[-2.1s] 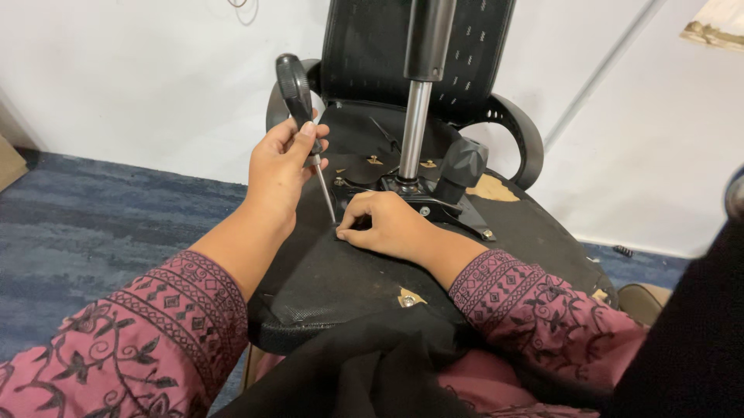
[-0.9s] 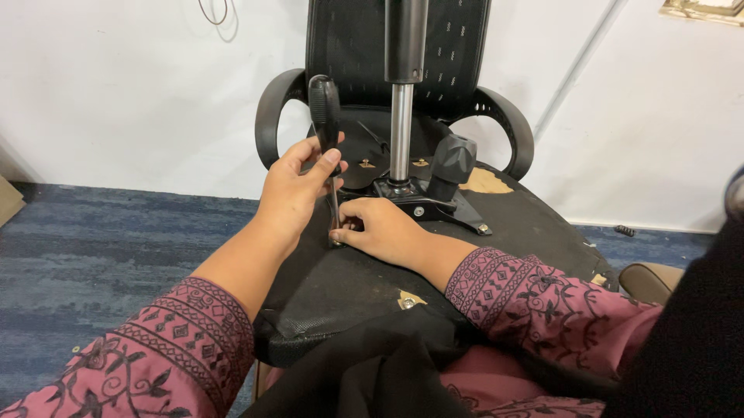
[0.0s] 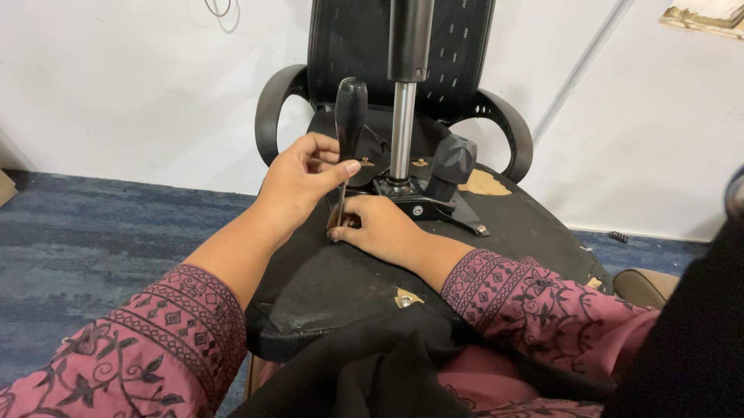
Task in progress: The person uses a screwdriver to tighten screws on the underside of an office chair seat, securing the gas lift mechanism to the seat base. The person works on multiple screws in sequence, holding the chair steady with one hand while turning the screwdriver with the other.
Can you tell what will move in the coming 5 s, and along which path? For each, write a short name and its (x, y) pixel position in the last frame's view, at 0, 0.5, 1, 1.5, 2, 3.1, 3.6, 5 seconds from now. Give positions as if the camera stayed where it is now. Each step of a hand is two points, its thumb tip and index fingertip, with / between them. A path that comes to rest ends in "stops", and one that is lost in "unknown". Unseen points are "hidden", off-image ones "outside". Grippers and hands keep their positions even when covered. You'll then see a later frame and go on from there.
black-handled screwdriver: (346, 151) (338, 150) (333, 148) (323, 148) (325, 148) (311, 149) stops
small metal screw: (335, 238) (335, 238) (336, 239) (335, 238) (333, 238) (316, 252) stops
left hand: (353, 165)/(345, 154) (336, 154)/(354, 146) (350, 165)/(329, 156) (333, 159)/(346, 140) (334, 158)/(347, 146) (318, 156)/(329, 156) stops
right hand: (332, 235)/(333, 230) (332, 232)/(335, 229) (329, 231)/(331, 226) (330, 235)/(336, 231) (328, 236)/(340, 232) (501, 306)/(399, 290) (538, 415)/outside (584, 402)/outside

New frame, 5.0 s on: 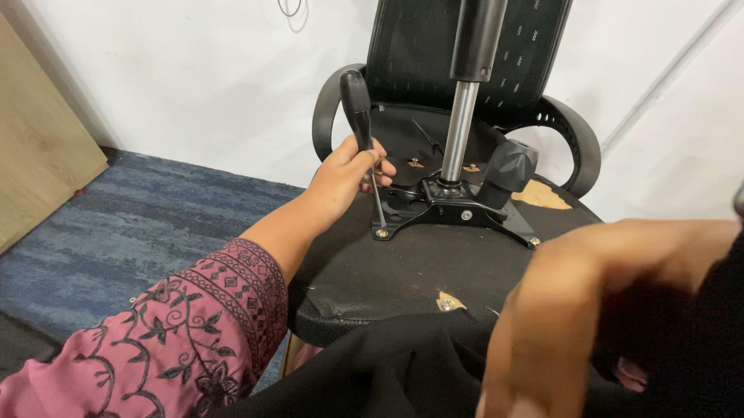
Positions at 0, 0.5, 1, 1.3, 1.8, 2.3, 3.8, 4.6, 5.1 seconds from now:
right hand: (678, 379)/outside (730, 362)/(675, 403) outside (724, 375)/(671, 413) outside (735, 386)/(678, 417) (730, 350)/(678, 366) outside outside

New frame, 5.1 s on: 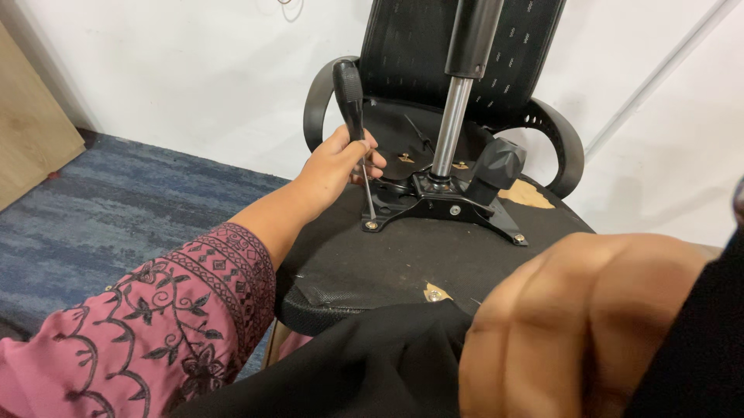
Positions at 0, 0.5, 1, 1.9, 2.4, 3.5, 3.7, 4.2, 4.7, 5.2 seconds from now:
black-handled screwdriver: (356, 134) (358, 133) (380, 137) (383, 135) (376, 137) (381, 138) (377, 138) (386, 138) stops
left hand: (365, 142)/(372, 144) (366, 143)/(373, 145) (390, 151)/(385, 130) (390, 153)/(388, 124) (393, 156)/(365, 146) (386, 142)/(404, 131) (394, 151)/(392, 141) (390, 153)/(393, 145) (382, 145)/(392, 141) (381, 142)/(399, 141)
right hand: (668, 390)/(663, 404) (595, 317)/(527, 321) (391, 161)/(385, 151) (377, 189)/(374, 175) (385, 174)/(391, 157) (383, 169)/(377, 161) (376, 178)/(378, 169) (380, 174)/(377, 170) (385, 168)/(374, 171) (383, 175)/(376, 176)

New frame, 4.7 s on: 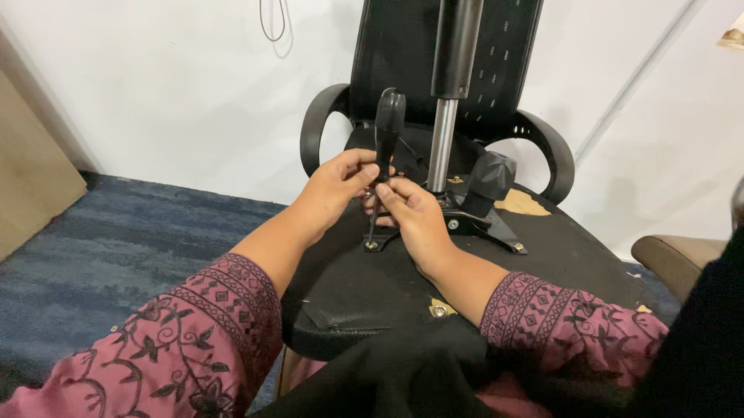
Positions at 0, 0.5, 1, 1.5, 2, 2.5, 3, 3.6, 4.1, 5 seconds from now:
black-handled screwdriver: (384, 158) (381, 161) (384, 161) (381, 157) (381, 159) (364, 156) (367, 156) (375, 156) stops
left hand: (376, 167)/(386, 162) (376, 165)/(393, 162) (374, 159)/(388, 166) (385, 172)/(377, 164) (386, 173)/(381, 168) (383, 171)/(359, 164) (370, 161)/(380, 160) (372, 159)/(388, 162) (379, 174)/(372, 160) (376, 167)/(387, 156)
right hand: (381, 189)/(371, 192) (379, 196)/(373, 197) (380, 195)/(373, 194) (380, 193)/(374, 189) (376, 192)/(372, 190) (362, 215)/(362, 209) (372, 199)/(371, 201) (372, 204)/(371, 201) (370, 202)/(364, 203) (370, 202)/(374, 205)

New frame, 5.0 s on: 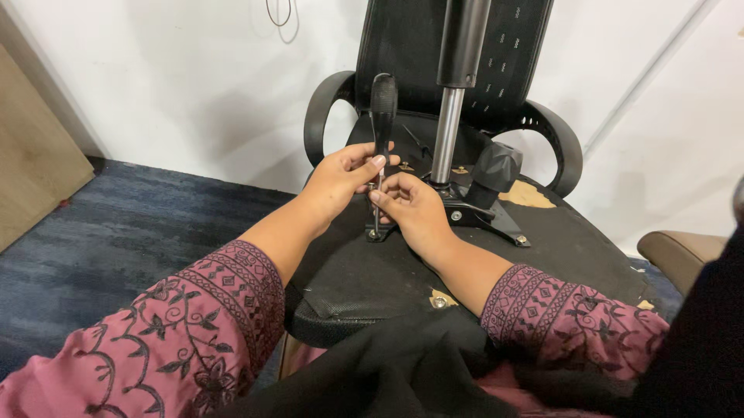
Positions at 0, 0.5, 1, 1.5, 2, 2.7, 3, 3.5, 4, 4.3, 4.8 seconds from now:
black-handled screwdriver: (381, 147) (377, 145) (374, 138) (361, 131) (360, 131) (359, 133) (359, 135) (362, 141) stops
left hand: (380, 158)/(391, 148) (375, 154)/(388, 141) (374, 148)/(386, 133) (356, 139)/(369, 126) (355, 139)/(367, 126) (356, 140)/(368, 128) (355, 140)/(368, 129) (357, 144)/(371, 136) stops
right hand: (374, 194)/(378, 197) (377, 190)/(380, 194) (363, 232)/(368, 219) (370, 232)/(365, 222) (368, 234)/(371, 227) (375, 237)/(366, 230) (371, 229)/(372, 222) (372, 235)/(370, 227) (370, 235)/(370, 225) (366, 236)/(366, 228) (365, 237)/(369, 232)

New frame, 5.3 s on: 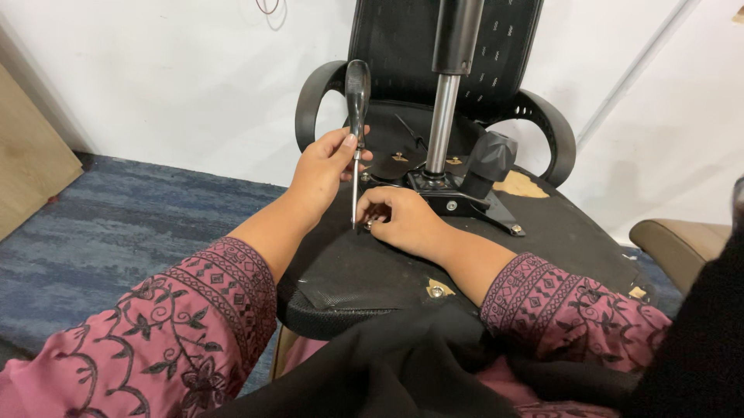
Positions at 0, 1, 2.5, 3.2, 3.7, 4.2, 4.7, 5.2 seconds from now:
right hand: (373, 228)/(360, 222) (372, 229)/(378, 222) (369, 225)/(370, 217) (367, 220)/(369, 218) (367, 217)/(370, 216) stops

